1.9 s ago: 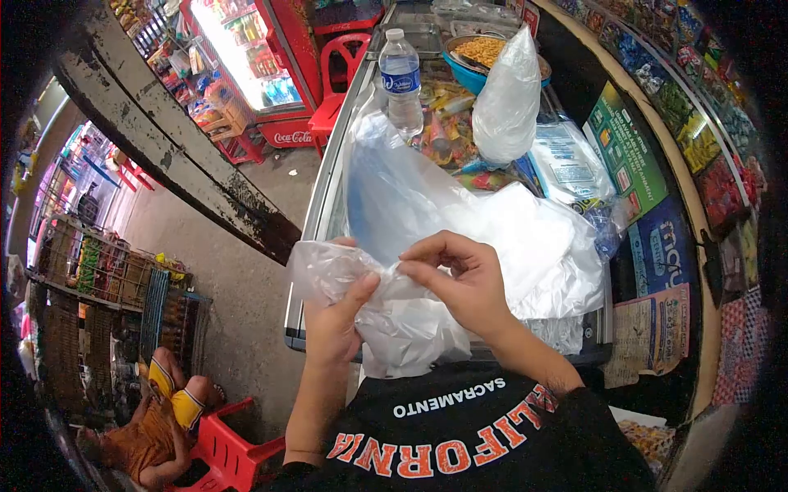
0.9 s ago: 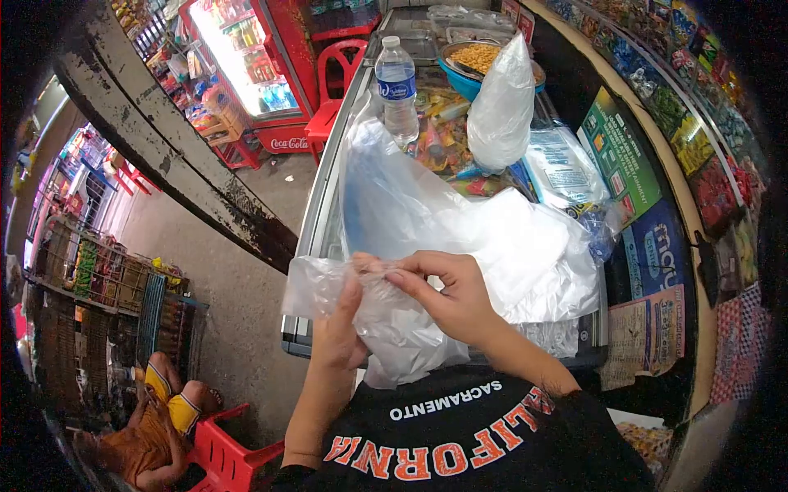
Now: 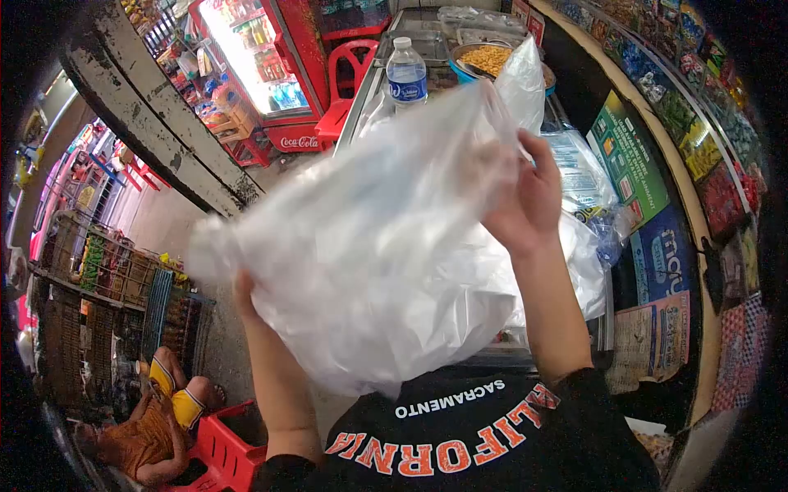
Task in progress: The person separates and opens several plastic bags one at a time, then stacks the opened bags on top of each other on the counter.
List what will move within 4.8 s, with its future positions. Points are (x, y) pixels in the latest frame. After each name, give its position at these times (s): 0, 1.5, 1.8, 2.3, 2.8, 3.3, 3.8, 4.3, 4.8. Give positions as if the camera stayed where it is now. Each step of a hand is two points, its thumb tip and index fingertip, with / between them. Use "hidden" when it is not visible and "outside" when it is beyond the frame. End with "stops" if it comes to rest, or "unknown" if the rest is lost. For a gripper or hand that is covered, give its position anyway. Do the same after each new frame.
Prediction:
translucent plastic bag: (382, 234) (393, 179) (393, 179) (393, 179) (393, 179) hidden hidden hidden hidden
translucent plastic bag: hidden hidden (350, 327) (351, 289) (370, 309) (395, 215) (403, 220) (400, 199) (391, 186)
translucent plastic bag: (351, 344) (351, 342) hidden hidden hidden (353, 345) (389, 329) (346, 266) (339, 259)
left hand: (242, 269)/(270, 226) (320, 314)/(320, 306) (310, 309)/(293, 283) (251, 272)/(284, 245) (358, 292)/(355, 266) (277, 259)/(293, 242) (364, 266)/(361, 253) (361, 145)/(335, 127) (417, 245)/(398, 229)
right hand: (526, 131)/(491, 118) (356, 311)/(349, 277) (371, 278)/(368, 269) (405, 242)/(400, 233) (397, 247)/(390, 256) (510, 122)/(487, 116) (437, 228)/(431, 216) (391, 209)/(398, 126) (395, 247)/(412, 197)

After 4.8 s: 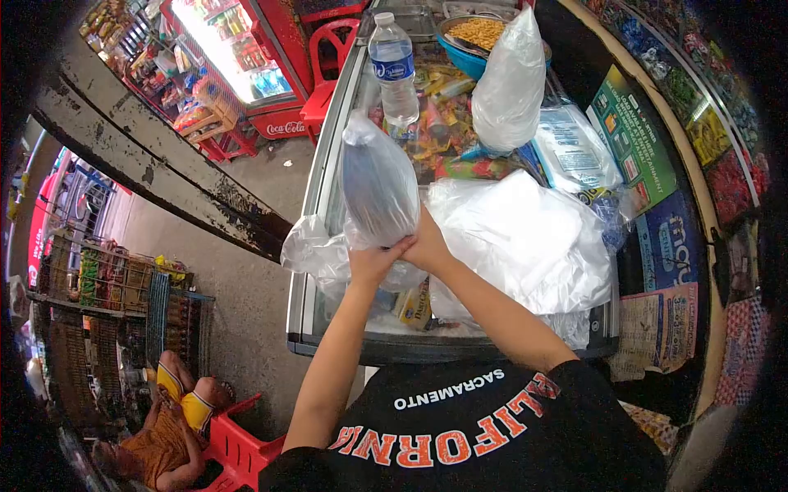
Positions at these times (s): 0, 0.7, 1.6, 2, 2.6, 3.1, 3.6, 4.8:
translucent plastic bag: (379, 184) (375, 206) (375, 206) (375, 206) (375, 206) (375, 206) hidden hidden
translucent plastic bag: hidden hidden hidden hidden (386, 305) (390, 274) (368, 257) (381, 210)
translucent plastic bag: (330, 261) (349, 317) (391, 339) (394, 336) (413, 361) (399, 368) hidden (586, 274)
left hand: (413, 240)/(391, 222) (327, 270)/(340, 265) (356, 298)/(345, 268) (353, 279)/(349, 264) (316, 282)/(344, 253) (297, 288)/(306, 277) (218, 260)/(248, 224) (404, 378)/(344, 283)
right hand: (389, 244)/(404, 188) (413, 247)/(443, 171) (392, 280)/(386, 270) (390, 284)/(391, 274) (419, 242)/(406, 246) (475, 188)/(458, 198) (481, 154)/(455, 148) (674, 234)/(667, 220)

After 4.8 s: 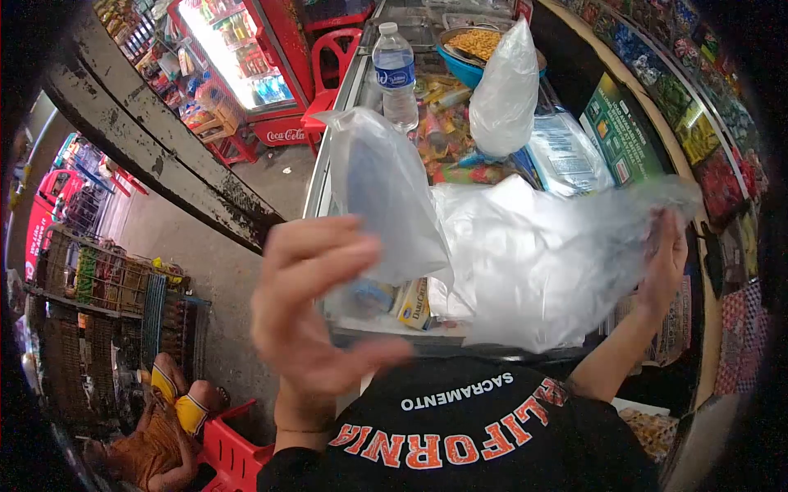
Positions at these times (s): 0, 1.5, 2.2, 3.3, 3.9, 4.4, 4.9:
translucent plastic bag: (579, 264) (474, 281) (383, 224) (383, 183) (382, 192) stops
pile of flat white plastic bags: (505, 234) (505, 234) (505, 234) (505, 234) (505, 234) (523, 248) (485, 292)
left hand: (415, 329)/(364, 232) (357, 320)/(369, 290) (357, 244)/(358, 232) (419, 224)/(356, 199) (416, 248)/(366, 222) (422, 279)/(359, 251) (493, 284)/(443, 223)
right hand: (661, 222)/(654, 210) (585, 151)/(588, 175) (434, 213)/(427, 206) (393, 240)/(396, 178) (478, 264)/(478, 217) (517, 244)/(518, 231) (580, 251)/(572, 226)

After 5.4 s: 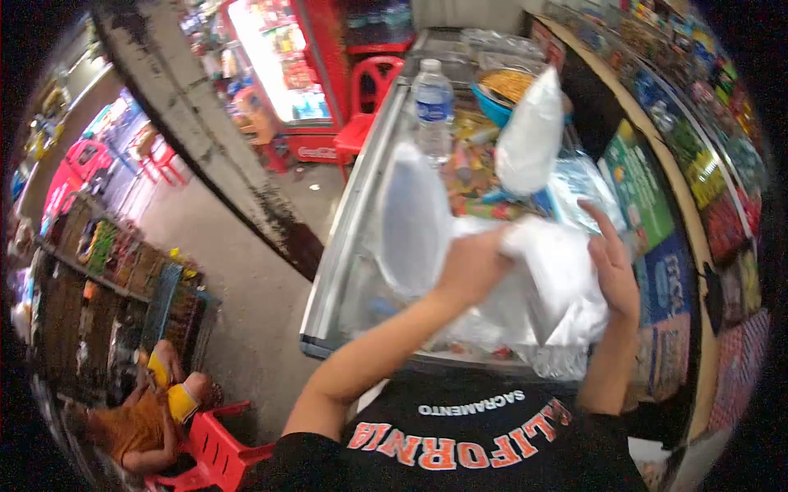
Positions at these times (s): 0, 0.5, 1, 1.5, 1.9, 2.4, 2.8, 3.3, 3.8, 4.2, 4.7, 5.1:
pile of flat white plastic bags: (548, 280) (548, 238) (530, 286) (569, 256) stops
translucent white plastic bags: hidden hidden hidden (486, 315) (487, 319) (510, 326) (500, 302) (492, 301) (483, 299) (476, 292) (470, 285) (451, 277)
left hand: (517, 258)/(519, 235) (505, 227)/(501, 208) (505, 327)/(522, 297) (474, 268)/(481, 267) (463, 277)/(474, 277) (474, 322)/(468, 304) (518, 328)/(498, 295) (514, 312)/(503, 272) (446, 260)/(452, 268) (408, 270)/(374, 224) (381, 267)/(367, 260) (313, 264)/(311, 250)
right hand: (583, 262)/(579, 214) (580, 253)/(580, 234) (593, 264)/(599, 259) (578, 300)/(569, 248) (528, 291)/(522, 276) (540, 288)/(536, 283) (515, 284)/(519, 272) (509, 285)/(506, 282) (543, 277)/(537, 273) (569, 274)/(567, 266) (572, 278)/(558, 263) (573, 275)/(582, 247)

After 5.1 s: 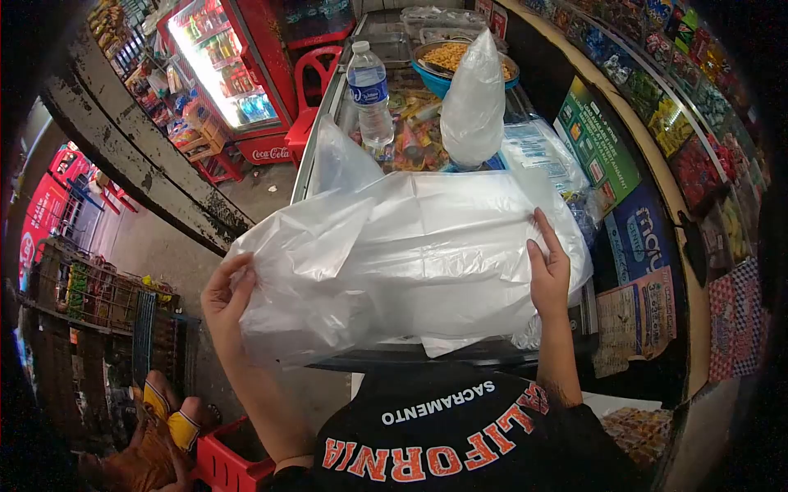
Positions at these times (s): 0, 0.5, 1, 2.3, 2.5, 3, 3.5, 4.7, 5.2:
translucent white plastic bags: (394, 264) (400, 322) (422, 318) (436, 302) (444, 298) (425, 305) (429, 314) (421, 297) (429, 308)
left hand: (251, 273)/(248, 259) (278, 313)/(284, 291) (423, 297)/(422, 290) (453, 297)/(431, 255) (422, 268)/(423, 277) (387, 255)/(387, 273) (416, 285)/(410, 280) (370, 259)/(381, 254) (422, 275)/(428, 239)
right hand: (533, 242)/(539, 211) (522, 245)/(527, 211) (442, 290)/(439, 234) (442, 251)/(451, 234) (461, 244)/(468, 219) (460, 276)/(460, 266) (441, 275)/(437, 253) (447, 260)/(448, 253) (432, 257)/(424, 258)

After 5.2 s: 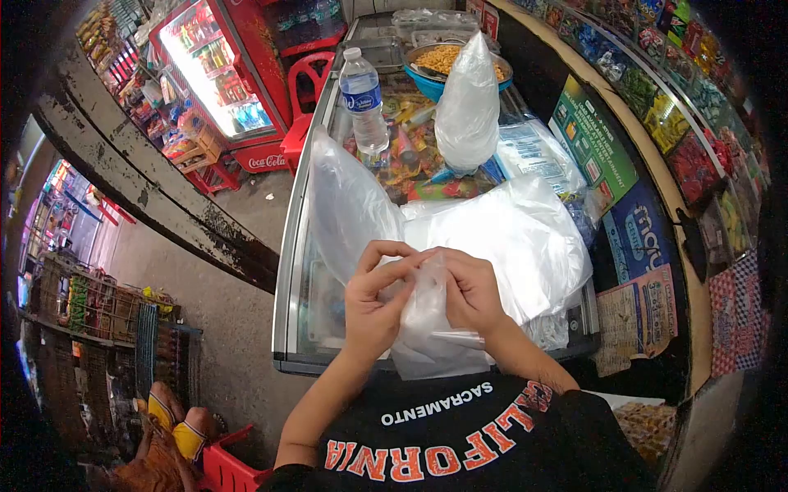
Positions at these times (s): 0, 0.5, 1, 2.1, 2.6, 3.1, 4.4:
translucent white plastic bags: (428, 320) (420, 306) (359, 319) (398, 317) (390, 322) (411, 317) (396, 313)
left hand: (420, 287)/(426, 251) (319, 311)/(316, 307) (317, 283)/(303, 258) (393, 279)/(373, 256) (366, 273)/(365, 269) (338, 285)/(339, 277) (386, 291)/(375, 286)
right hand: (430, 270)/(422, 270) (561, 184)/(546, 182) (371, 270)/(372, 261) (389, 261)/(385, 263) (389, 265)/(381, 268) (644, 422)/outside (397, 270)/(400, 258)

